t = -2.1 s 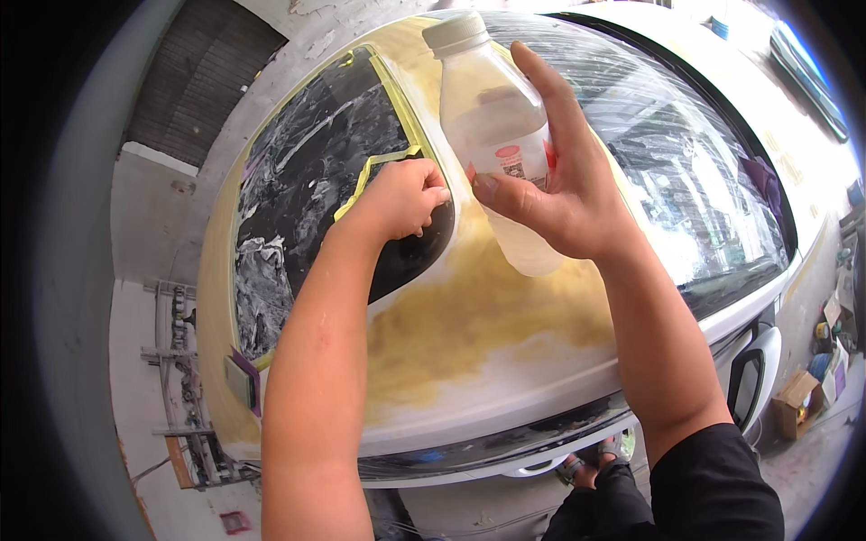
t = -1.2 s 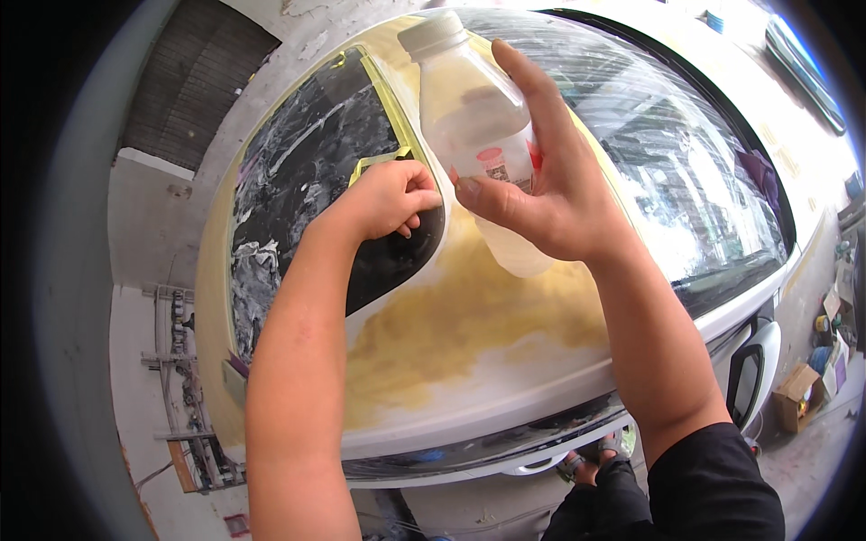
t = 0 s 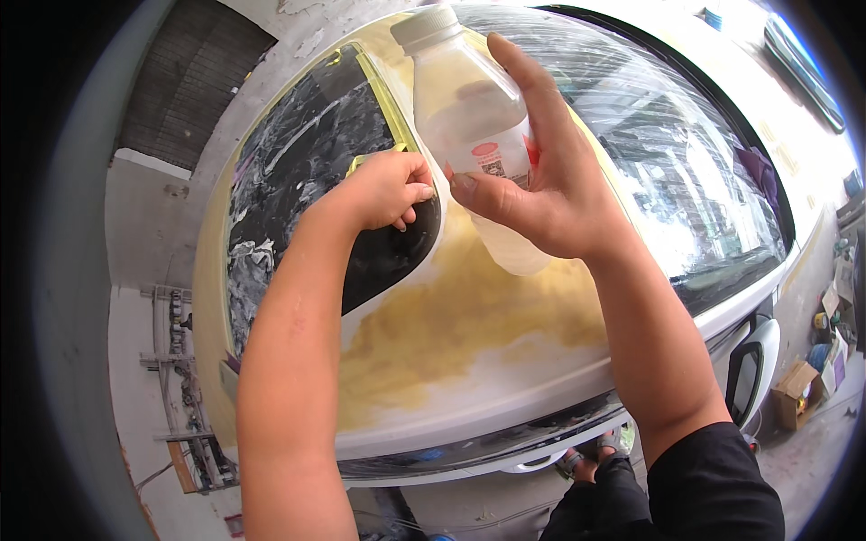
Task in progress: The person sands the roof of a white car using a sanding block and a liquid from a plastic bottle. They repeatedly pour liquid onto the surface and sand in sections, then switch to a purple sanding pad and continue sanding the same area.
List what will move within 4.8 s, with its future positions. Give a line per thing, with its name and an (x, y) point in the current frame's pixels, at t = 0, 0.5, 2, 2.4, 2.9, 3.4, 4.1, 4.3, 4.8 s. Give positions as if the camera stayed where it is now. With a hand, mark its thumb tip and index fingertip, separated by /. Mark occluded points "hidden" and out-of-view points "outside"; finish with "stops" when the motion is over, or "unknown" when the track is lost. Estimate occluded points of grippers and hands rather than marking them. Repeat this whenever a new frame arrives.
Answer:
yellow masking tape strip: (376, 153) (394, 148) (383, 153) (380, 156) (373, 158) (362, 163) (362, 163) (362, 163) (369, 164)
left hand: (432, 194)/(422, 196) (431, 196)/(422, 195) (432, 213)/(424, 192) (432, 208)/(425, 193) (434, 211)/(423, 188) (434, 215)/(417, 170) (418, 236)/(386, 197) (437, 216)/(393, 177) (431, 196)/(426, 190)

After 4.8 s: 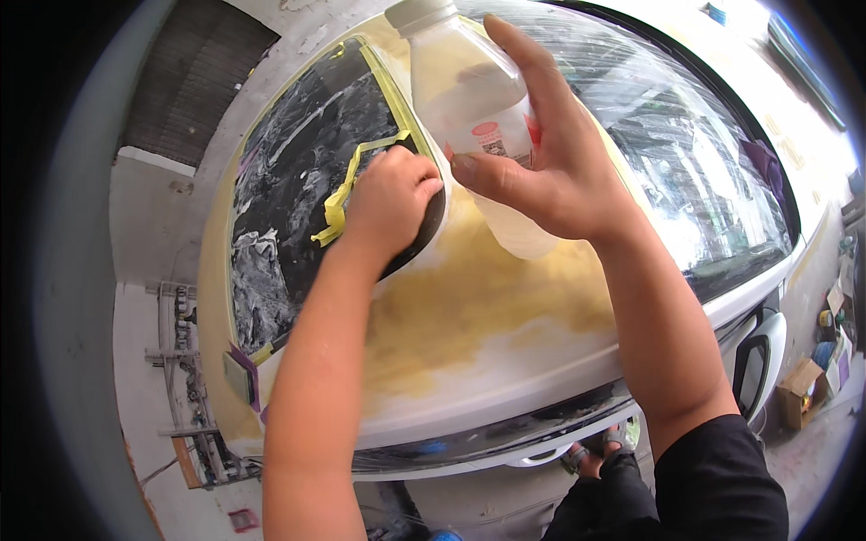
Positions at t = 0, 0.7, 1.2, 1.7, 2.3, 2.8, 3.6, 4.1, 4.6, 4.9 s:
yellow masking tape strip: (371, 145) (407, 124) (406, 119) (408, 121) (409, 123) (434, 157) (360, 138) (368, 131) (329, 171) (329, 171)
left hand: (434, 182)/(430, 176) (431, 173)/(420, 171) (430, 172)/(424, 168) (432, 170)/(427, 165) (434, 170)/(425, 170) (420, 162)/(405, 165) (333, 96)/(332, 104) (348, 112)/(353, 105) (421, 175)/(418, 153) (424, 165)/(413, 143)

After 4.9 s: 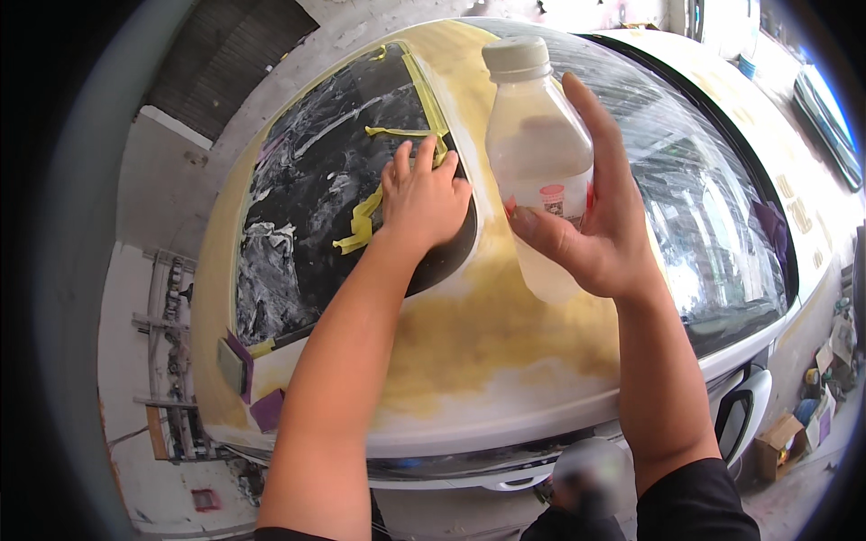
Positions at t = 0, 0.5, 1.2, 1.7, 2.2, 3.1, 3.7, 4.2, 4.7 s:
yellow masking tape strip: (379, 189) (379, 189) (399, 135) (397, 168) (397, 168) (421, 119) (384, 133) (401, 94) (367, 121)
left hand: (457, 190)/(448, 165) (453, 185)/(452, 178) (453, 152)/(452, 155) (449, 190)/(452, 191) (448, 213)/(456, 200) (411, 108)/(402, 112) (433, 123)/(427, 119) (382, 81)/(375, 86) (332, 61)/(338, 66)
right hand: (516, 217)/(563, 89) (516, 217)/(564, 85) (515, 217)/(565, 86) (515, 216)/(563, 89) (516, 215)/(562, 90) (516, 221)/(564, 86) (521, 220)/(566, 85) (521, 230)/(568, 88) (524, 228)/(583, 90)

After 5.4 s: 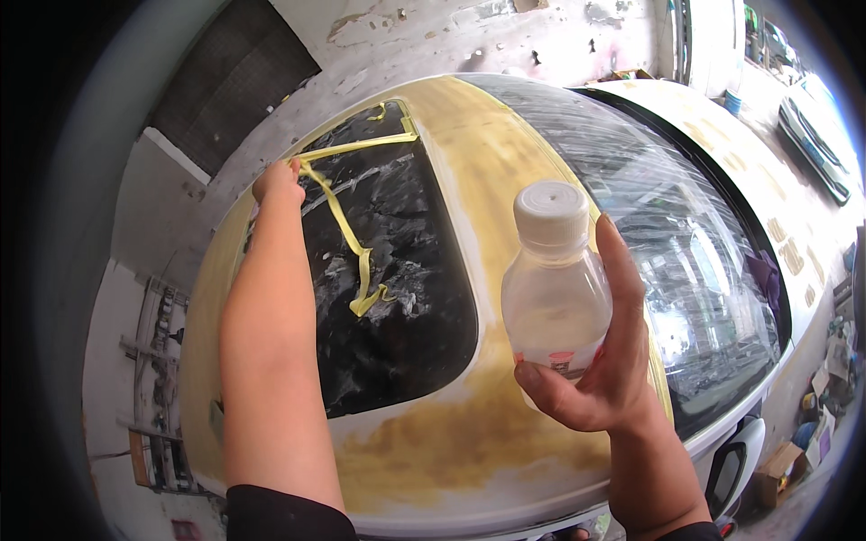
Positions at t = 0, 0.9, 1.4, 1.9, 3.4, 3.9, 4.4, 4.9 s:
clear plastic bottle with white cap: (556, 292) (567, 347) (520, 376) (519, 356) (486, 353) stops
yellow masking tape strip: (327, 189) (329, 201) (329, 201) (329, 201) (308, 213) (296, 222) (295, 221) (310, 199)
left hand: (281, 160)/(278, 161) (438, 193)/(436, 173) (424, 149)/(423, 142) (435, 182)/(422, 163) (408, 143)/(403, 144) (401, 141)/(397, 143) (408, 146)/(406, 150) (402, 146)/(396, 152)
right hand: (528, 361)/(599, 219) (555, 337)/(567, 255) (504, 331)/(511, 310) (513, 317)/(523, 288) (480, 332)/(505, 304) (476, 338)/(502, 305) stops

